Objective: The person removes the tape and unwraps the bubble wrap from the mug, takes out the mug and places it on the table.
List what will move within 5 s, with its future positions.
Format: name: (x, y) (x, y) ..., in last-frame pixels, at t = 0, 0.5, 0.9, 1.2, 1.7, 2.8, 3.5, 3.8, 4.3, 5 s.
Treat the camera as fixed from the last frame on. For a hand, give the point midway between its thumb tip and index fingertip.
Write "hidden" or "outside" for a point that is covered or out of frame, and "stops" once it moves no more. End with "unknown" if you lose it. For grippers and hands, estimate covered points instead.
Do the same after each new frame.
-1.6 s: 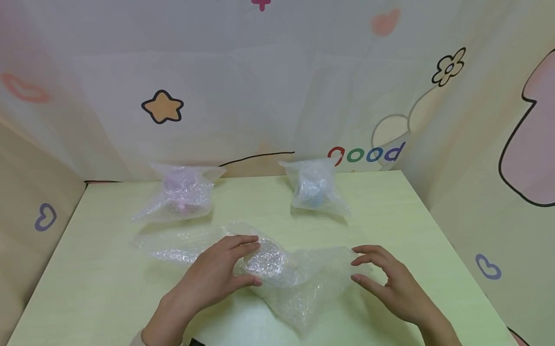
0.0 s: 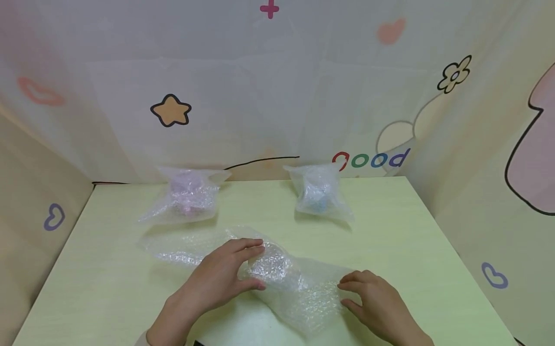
right hand: (338, 288) (342, 294) (342, 298) (342, 298) (341, 301) (341, 302) (343, 293) (341, 287) (324, 277) (283, 279)

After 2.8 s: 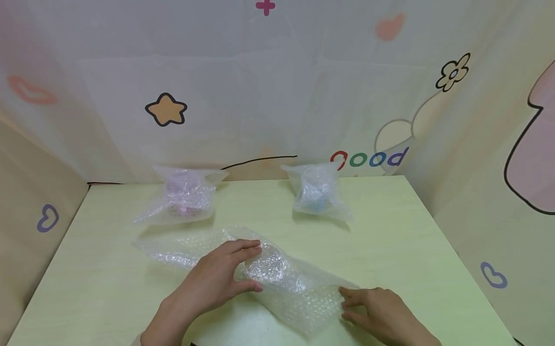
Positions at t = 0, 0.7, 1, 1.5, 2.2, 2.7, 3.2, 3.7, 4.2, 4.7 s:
right hand: (339, 302) (341, 294) (340, 288) (322, 277) (281, 280) (277, 279) (276, 280) (276, 281) stops

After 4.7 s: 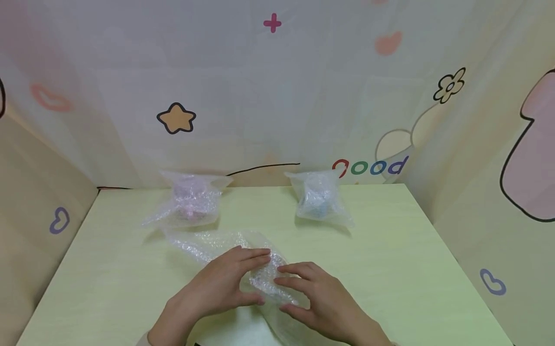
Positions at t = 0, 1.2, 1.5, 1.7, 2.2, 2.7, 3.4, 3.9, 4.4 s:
left hand: (270, 272) (270, 252) (269, 259) stops
right hand: (280, 287) (293, 268) (301, 259) (311, 251) (323, 244) (330, 236) (340, 229) (309, 246) (300, 247)

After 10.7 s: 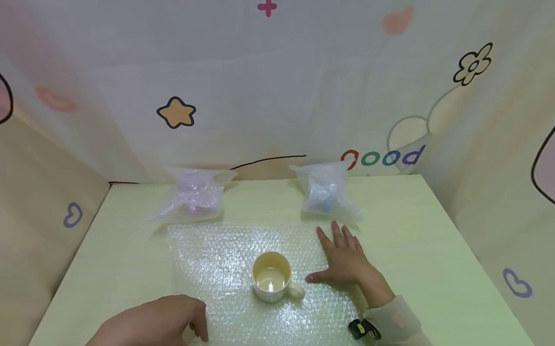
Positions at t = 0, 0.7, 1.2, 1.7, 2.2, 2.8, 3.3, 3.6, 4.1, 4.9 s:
left hand: (211, 336) (216, 324) (213, 323) (210, 322) (209, 323) (209, 321) (221, 297) (238, 276) (259, 268) (275, 275)

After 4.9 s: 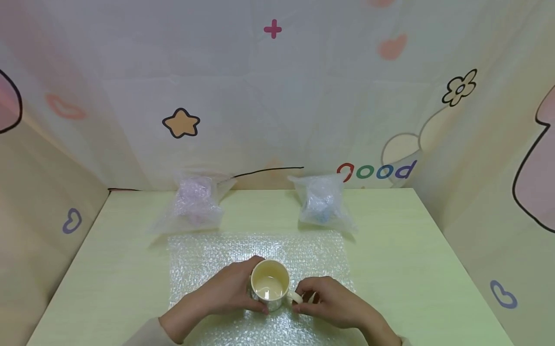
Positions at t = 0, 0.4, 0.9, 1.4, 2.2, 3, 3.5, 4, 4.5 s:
cream ceramic mug: (270, 284) (270, 280) (268, 249) (268, 221) (266, 201) (262, 198) stops
left hand: (273, 282) (273, 278) (271, 248) (272, 221) (269, 201) (267, 197) (265, 196) (264, 194) (263, 192)
right hand: (296, 299) (297, 296) (292, 261) (290, 225) (287, 203) (283, 198) (281, 196) stops

